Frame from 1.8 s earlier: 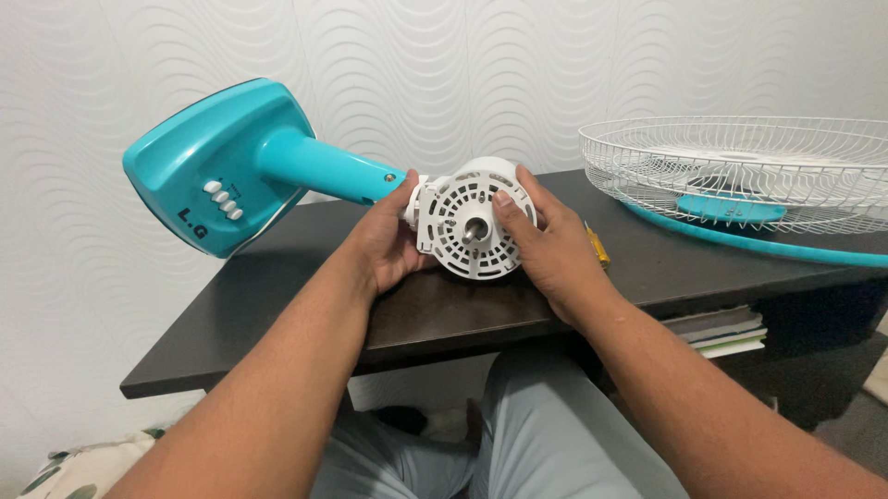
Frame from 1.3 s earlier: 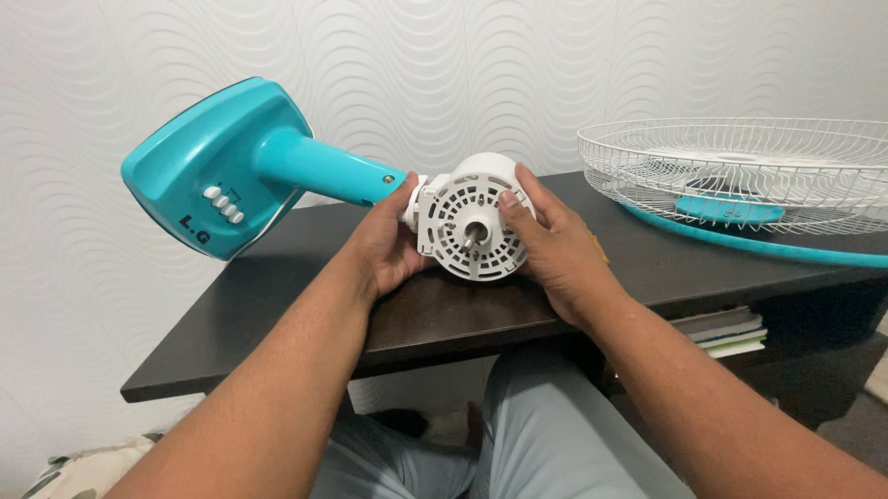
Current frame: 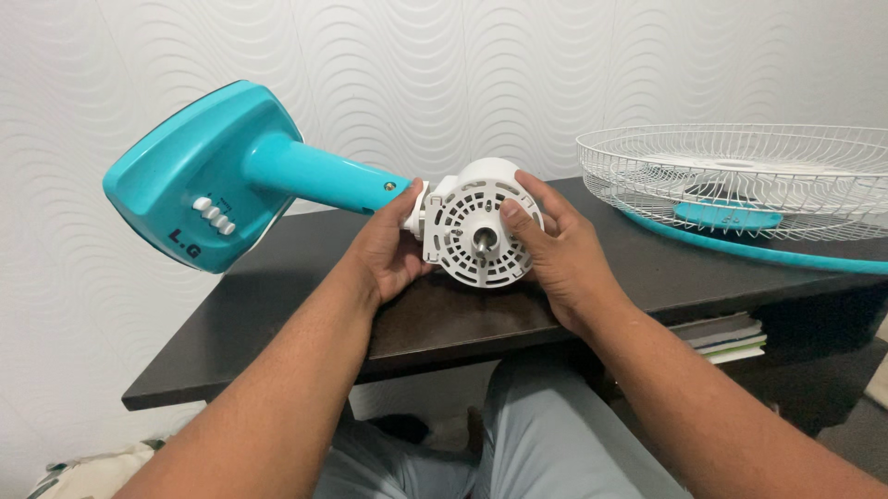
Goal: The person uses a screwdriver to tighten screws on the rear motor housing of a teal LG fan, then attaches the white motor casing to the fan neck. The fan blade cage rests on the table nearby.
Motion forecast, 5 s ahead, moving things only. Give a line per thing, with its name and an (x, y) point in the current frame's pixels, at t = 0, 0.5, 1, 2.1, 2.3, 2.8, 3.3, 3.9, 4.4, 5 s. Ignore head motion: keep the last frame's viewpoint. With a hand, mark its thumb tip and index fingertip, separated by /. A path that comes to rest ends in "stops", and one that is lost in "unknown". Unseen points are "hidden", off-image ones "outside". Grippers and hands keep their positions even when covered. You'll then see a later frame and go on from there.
left hand: (418, 179)/(440, 198) (420, 185)/(441, 201) (415, 185)/(436, 198) (408, 183)/(428, 194) (410, 182)/(427, 194) (421, 185)/(436, 200) (428, 178)/(452, 200) (435, 187)/(457, 206) stops
right hand: (506, 205)/(518, 178) (509, 210)/(516, 185) (507, 208)/(513, 180) (507, 209)/(516, 182) (505, 214)/(516, 179) (489, 208)/(519, 185) (479, 210)/(539, 180) (479, 218)/(538, 186) (483, 219)/(527, 179) (490, 213)/(519, 179)

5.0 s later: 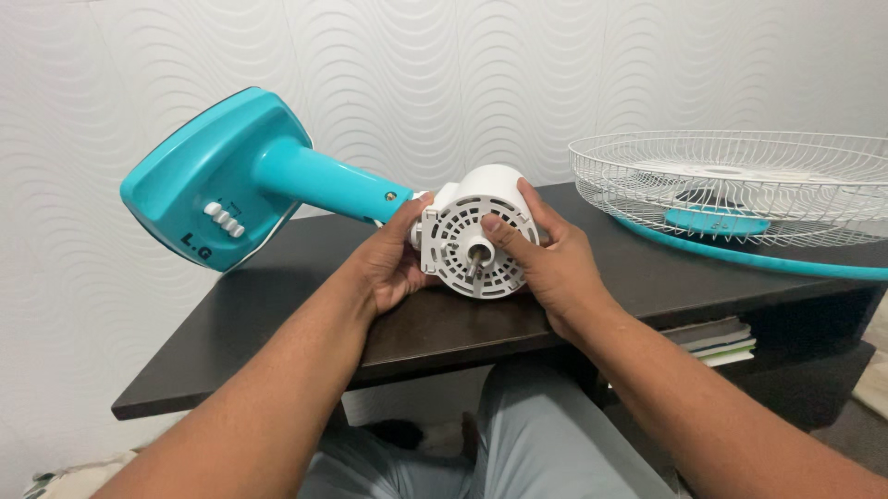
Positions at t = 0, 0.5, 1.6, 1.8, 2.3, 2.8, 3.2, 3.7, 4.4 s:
left hand: (430, 194)/(449, 214) (425, 193)/(453, 210) (424, 192)/(456, 214) (425, 192)/(445, 214) (449, 210)/(464, 217) (448, 210)/(459, 219) (441, 212)/(450, 218) (444, 214)/(452, 213) (416, 180)/(453, 207)
right hand: (487, 223)/(515, 189) (492, 211)/(515, 189) (470, 230)/(529, 190) (475, 229)/(525, 188) (490, 217)/(506, 202) (495, 210)/(495, 203) (489, 218)/(510, 202) (489, 219)/(525, 199) (508, 209)/(530, 193)

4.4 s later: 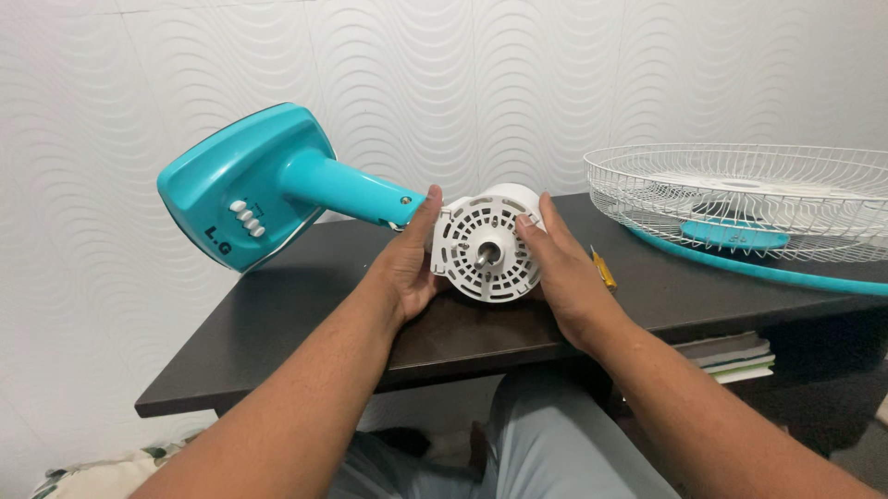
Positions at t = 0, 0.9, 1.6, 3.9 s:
left hand: (431, 187)/(466, 214) (428, 192)/(465, 208) (425, 192)/(457, 216) (487, 128)/(474, 91)
right hand: (522, 216)/(543, 201) (517, 222)/(534, 198) (510, 220)/(534, 196) (505, 229)/(534, 194)

